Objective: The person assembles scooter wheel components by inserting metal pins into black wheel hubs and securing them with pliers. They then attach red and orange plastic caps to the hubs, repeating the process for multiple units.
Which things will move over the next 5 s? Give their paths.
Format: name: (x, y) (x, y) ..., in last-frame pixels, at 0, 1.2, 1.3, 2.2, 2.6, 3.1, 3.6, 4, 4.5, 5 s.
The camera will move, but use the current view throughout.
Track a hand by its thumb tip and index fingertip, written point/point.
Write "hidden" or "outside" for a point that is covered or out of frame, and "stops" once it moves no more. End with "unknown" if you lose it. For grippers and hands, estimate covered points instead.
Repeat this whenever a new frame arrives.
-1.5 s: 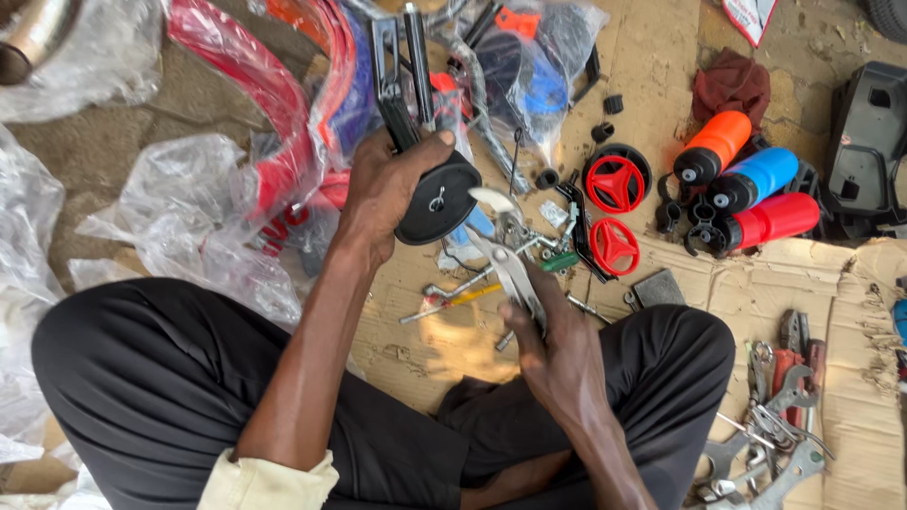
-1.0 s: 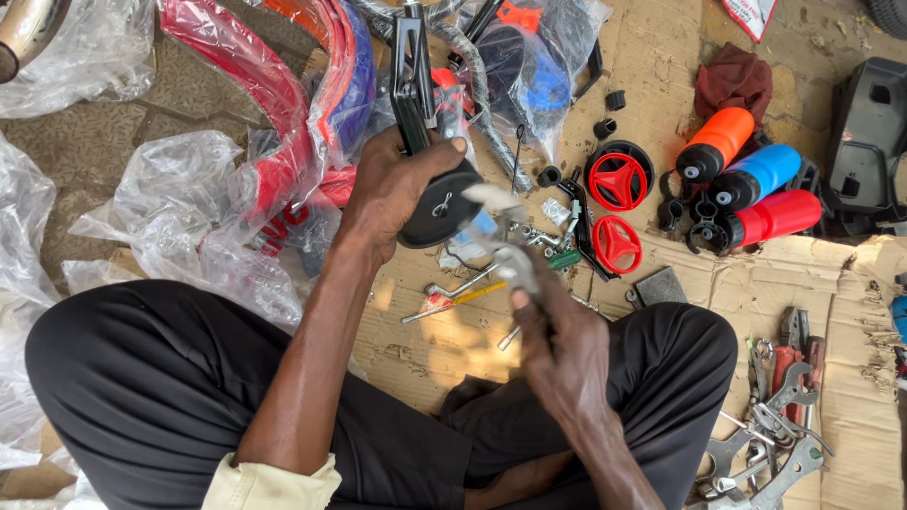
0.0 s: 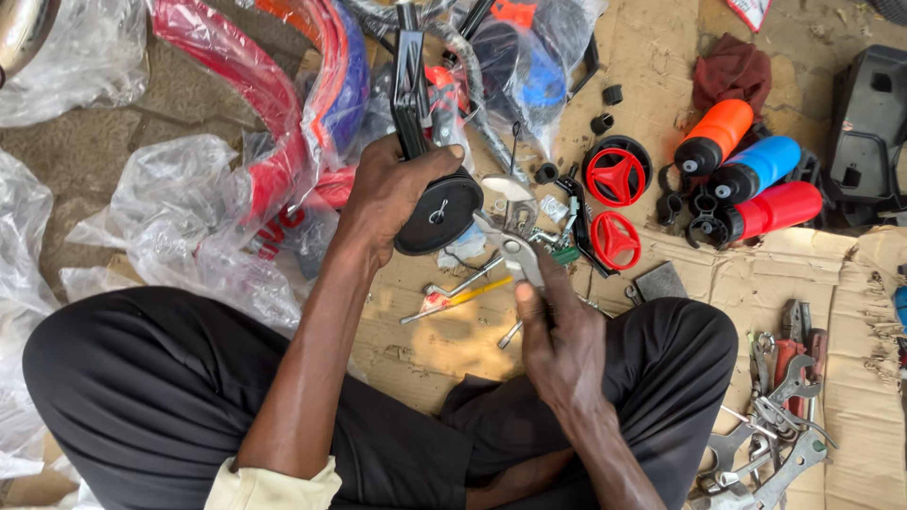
silver slip-joint pliers: (519, 256) (513, 267) (485, 279) (532, 278) (723, 336) (480, 265) (493, 245) (484, 262) (518, 271) (498, 274)
black training wheel with bracket: (432, 204) (432, 207) (425, 207) (435, 151) (430, 156) (427, 174) (431, 182) (434, 190) (425, 191) (447, 165)
left hand: (454, 153)/(450, 166) (447, 157)/(447, 167) (445, 157)/(442, 159) (431, 149)/(419, 110) (433, 156)/(403, 118) (401, 112)/(407, 116) (416, 137)/(421, 151) (426, 136)/(418, 148) (412, 109)/(418, 126) (448, 171)/(428, 118)
right hand: (522, 284)/(536, 242) (512, 295)/(526, 259) (500, 311)/(504, 278) (546, 328)/(563, 315) (685, 319)/(738, 281) (460, 313)/(474, 257) (498, 274)/(511, 269) (494, 294)/(507, 272) (514, 296)/(517, 281) (490, 313)/(478, 288)

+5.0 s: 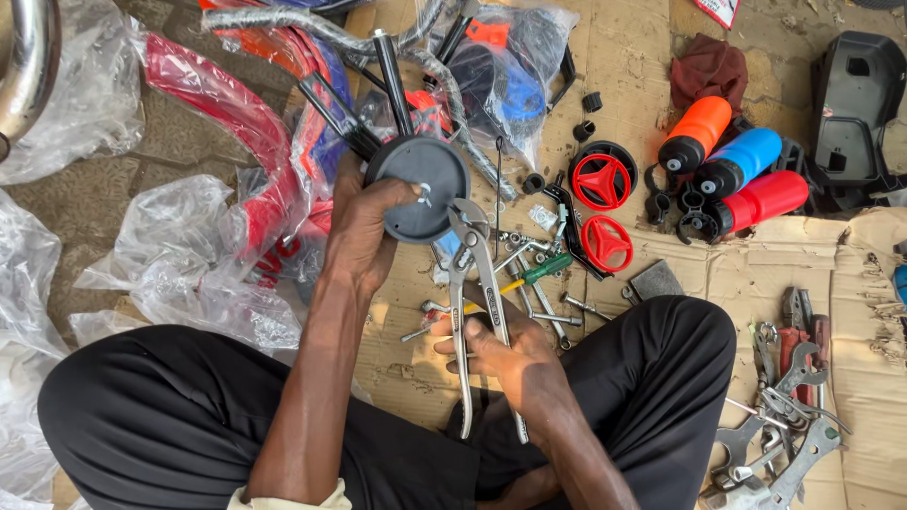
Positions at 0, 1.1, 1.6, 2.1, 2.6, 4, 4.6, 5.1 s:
silver slip-joint pliers: (475, 283) (462, 286) (467, 282) (490, 289) (479, 283) (466, 297) (462, 301) (469, 305)
black training wheel with bracket: (414, 184) (412, 176) (420, 181) (436, 231) (419, 200) (425, 205) (433, 206) (407, 224)
left hand: (414, 190)/(392, 140) (420, 177)/(368, 124) (429, 186)/(367, 136) (459, 236)/(413, 162) (385, 148)/(413, 156) (389, 142)/(416, 155) (405, 155)/(423, 163) (371, 130)/(389, 194)
right hand: (469, 323)/(458, 299) (456, 317)/(436, 297) (457, 305)/(429, 300) (537, 330)/(518, 280) (501, 321)/(490, 256) (484, 340)/(451, 314) (460, 336)/(450, 327) (464, 335)/(456, 323)

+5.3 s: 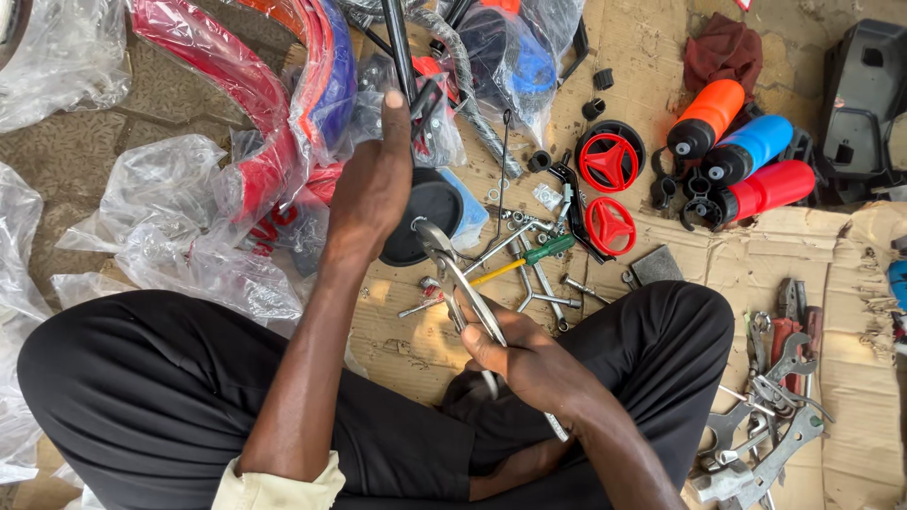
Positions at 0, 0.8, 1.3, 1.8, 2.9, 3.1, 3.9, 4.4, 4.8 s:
silver slip-joint pliers: (469, 297) (473, 296) (457, 332) stops
black training wheel with bracket: (422, 210) (423, 205) (415, 141) (443, 160) (452, 162) (450, 156) (454, 156) (488, 164) (504, 179)
red three-spoke hub cap: (609, 227) (609, 227) (609, 227) (616, 204) (469, 180) (468, 176) (458, 183) (499, 194) (515, 207)
left hand: (392, 100)/(407, 179) (405, 113)/(411, 185) (371, 86)/(399, 89) (397, 111)/(425, 114) (414, 139)/(428, 129) (474, 166)/(441, 135) (457, 157)/(452, 127) (507, 224)/(461, 85) (523, 232)/(479, 81)
right hand: (467, 330)/(468, 310) (472, 338)/(487, 351) (566, 282)/(595, 241) (590, 215)/(652, 174) (458, 178)/(472, 177) (462, 180)/(475, 177) (493, 187)/(493, 167) (530, 203)/(529, 157) (539, 204)/(543, 159)

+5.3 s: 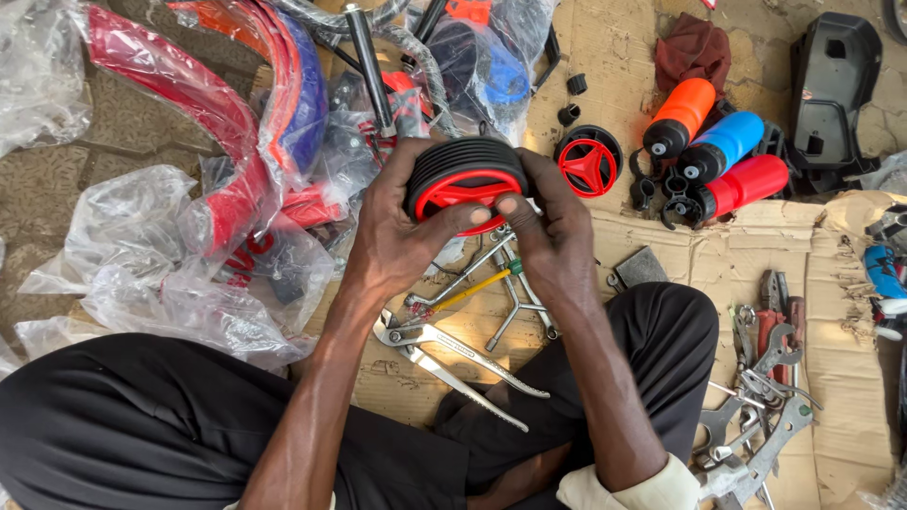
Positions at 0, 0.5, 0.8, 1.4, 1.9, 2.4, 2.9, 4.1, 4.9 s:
black training wheel with bracket: (466, 167) (467, 158) (469, 164) (498, 196) (464, 160) (478, 186) (474, 194) (464, 184) (480, 194)
red three-spoke hub cap: (469, 200) (473, 188) (472, 198) (494, 227) (460, 192) (473, 217) (461, 222) (466, 220) (455, 221)
left hand: (483, 215)/(458, 160) (473, 200)/(443, 143) (476, 208)/(451, 140) (524, 243)/(478, 179) (486, 220)/(443, 132) (501, 234)/(476, 182) (508, 226)/(470, 182) (485, 211)/(470, 163) (498, 224)/(475, 189)
right hand: (497, 197)/(510, 156) (495, 209)/(484, 181) (503, 218)/(501, 183) (515, 232)/(529, 188) (479, 239)/(503, 182) (497, 213)/(503, 173) (487, 229)/(493, 186) (493, 216)/(504, 171) (480, 220)/(490, 179)

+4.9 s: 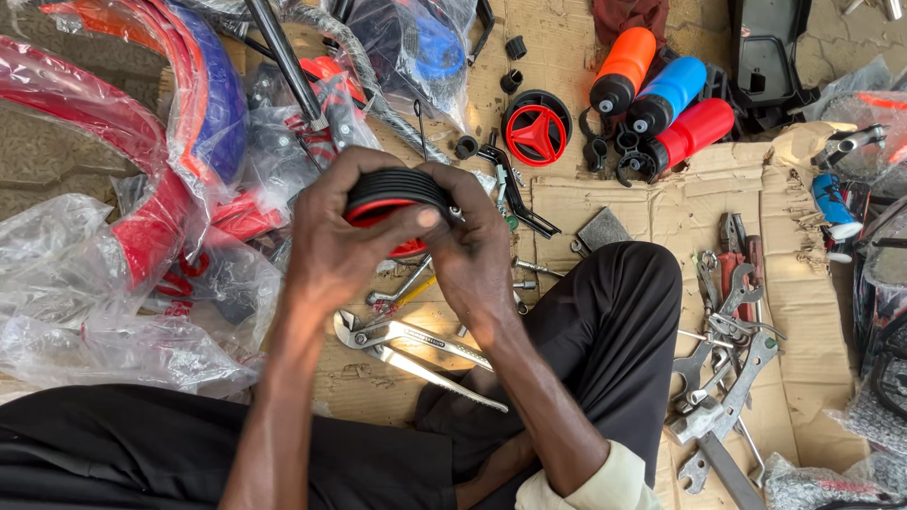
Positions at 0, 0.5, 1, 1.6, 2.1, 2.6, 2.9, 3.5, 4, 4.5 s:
black training wheel with bracket: (398, 193) (409, 195) (774, 165) (749, 173) stops
red three-spoke hub cap: (388, 220) (377, 192) (783, 145) hidden hidden hidden hidden hidden hidden hidden
red three-spoke hub cap: (536, 135) (536, 135) (536, 135) (536, 135) (536, 137) (576, 182) (568, 190) stops
black plastic wheel: (537, 123) (537, 123) (537, 123) (537, 123) (537, 123) (537, 123) (537, 123) (541, 133) (477, 177) (467, 189)
black metal wheel bracket: (513, 195) (513, 195) (513, 195) (513, 195) (513, 195) (513, 195) (527, 184) (392, 235) (412, 226) (430, 228)
left hand: (432, 219)/(404, 183) (303, 172)/(346, 130) (329, 193)/(374, 259) (312, 170)/(371, 208) (325, 165)/(376, 202) (345, 174)/(388, 211) (398, 184)/(417, 211) (395, 179)/(356, 168) (431, 220)/(433, 180) (448, 229)/(443, 190)
right hand: (417, 214)/(421, 169) (460, 249)/(450, 251) (722, 221)/(711, 218) (691, 199)/(761, 188) (541, 153)/(548, 128) (546, 207)/(552, 199) (544, 195)/(543, 205) (516, 138)/(582, 102) (515, 164)/(490, 165) (496, 197)/(487, 174)

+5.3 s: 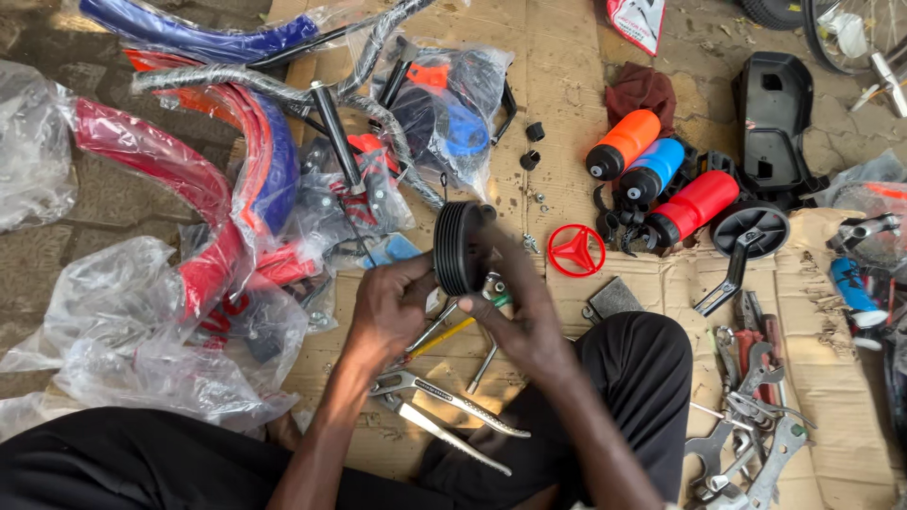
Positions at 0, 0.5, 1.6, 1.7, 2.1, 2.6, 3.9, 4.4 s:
black plastic wheel: (462, 248) (407, 198) (397, 208) (402, 211) (411, 220) (404, 236) (361, 227) (384, 263)
black metal wheel bracket: (421, 283) (365, 277) (356, 257) (362, 257) (375, 263) (313, 323) (258, 308) (251, 290)
small metal washer: hidden hidden (455, 213) (430, 213) (427, 216) hidden (365, 230) (384, 265)
left hand: (431, 279)/(450, 268) (396, 233)/(399, 247) (400, 227)/(402, 230) (409, 236)/(408, 236) (424, 248)/(418, 249) (412, 252)/(402, 251) (349, 212)/(352, 236) (358, 220)/(355, 272)
right hand: (459, 303)/(484, 227) (514, 257)/(494, 241) (463, 213)/(458, 209) (443, 217)/(436, 205) (432, 215)/(426, 203) (425, 252)/(421, 231) (423, 269)/(419, 263) (433, 257)/(429, 247)

